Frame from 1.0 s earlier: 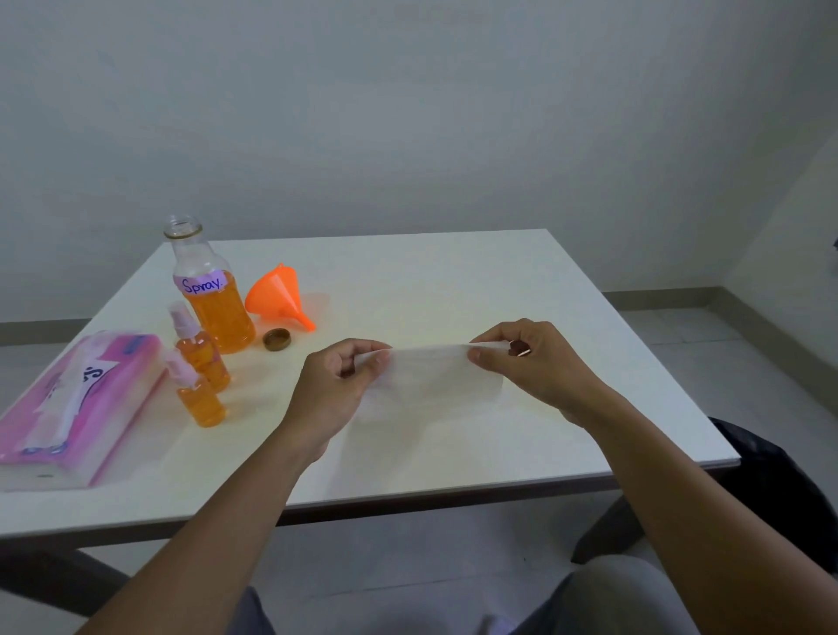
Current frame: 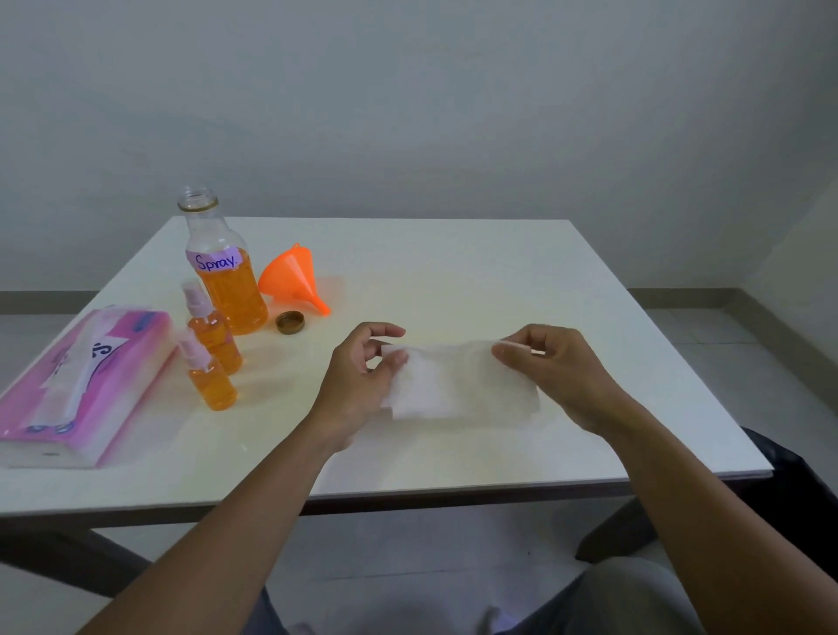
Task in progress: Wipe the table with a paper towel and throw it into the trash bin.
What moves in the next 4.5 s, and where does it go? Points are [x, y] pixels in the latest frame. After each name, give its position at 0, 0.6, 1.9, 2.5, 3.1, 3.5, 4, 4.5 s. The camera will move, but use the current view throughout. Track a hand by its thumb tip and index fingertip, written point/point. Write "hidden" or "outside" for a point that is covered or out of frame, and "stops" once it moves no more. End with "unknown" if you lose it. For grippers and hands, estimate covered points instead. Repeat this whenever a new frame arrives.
white paper towel: [461, 382] [375, 394] hidden hidden hidden hidden hidden hidden
left hand: [402, 350]/[402, 333] [341, 374]/[343, 350] [345, 374]/[347, 355] [342, 375]/[344, 355] [345, 373]/[344, 352] [346, 375]/[345, 356] [341, 375]/[342, 354] [345, 371]/[342, 340]
right hand: [497, 346]/[497, 348] [418, 403]/[389, 378] [472, 320]/[459, 287] [592, 364]/[552, 324] [422, 337]/[392, 304] [580, 351]/[555, 313] [457, 413]/[410, 359] [529, 321]/[530, 291]

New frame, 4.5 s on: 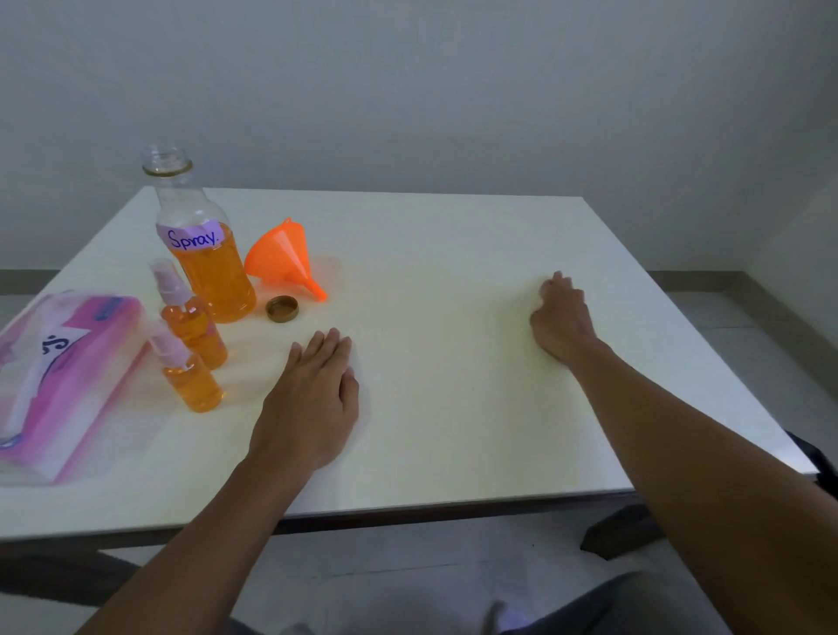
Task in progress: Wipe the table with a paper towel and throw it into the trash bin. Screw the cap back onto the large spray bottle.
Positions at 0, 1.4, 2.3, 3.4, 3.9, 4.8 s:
gold bottle cap: [281, 309] [281, 309] [281, 309] [286, 311] [253, 191] [177, 161]
left hand: [347, 366]/[342, 331] [647, 414]/[643, 371] [655, 415]/[653, 387] [179, 208]/[115, 158] [210, 223]/[180, 195] [205, 224]/[179, 198]
right hand: [548, 308]/[547, 274] outside/[809, 377] [820, 436]/[802, 416] [269, 307]/[306, 304] [237, 217]/[232, 182] [150, 170]/[168, 162]

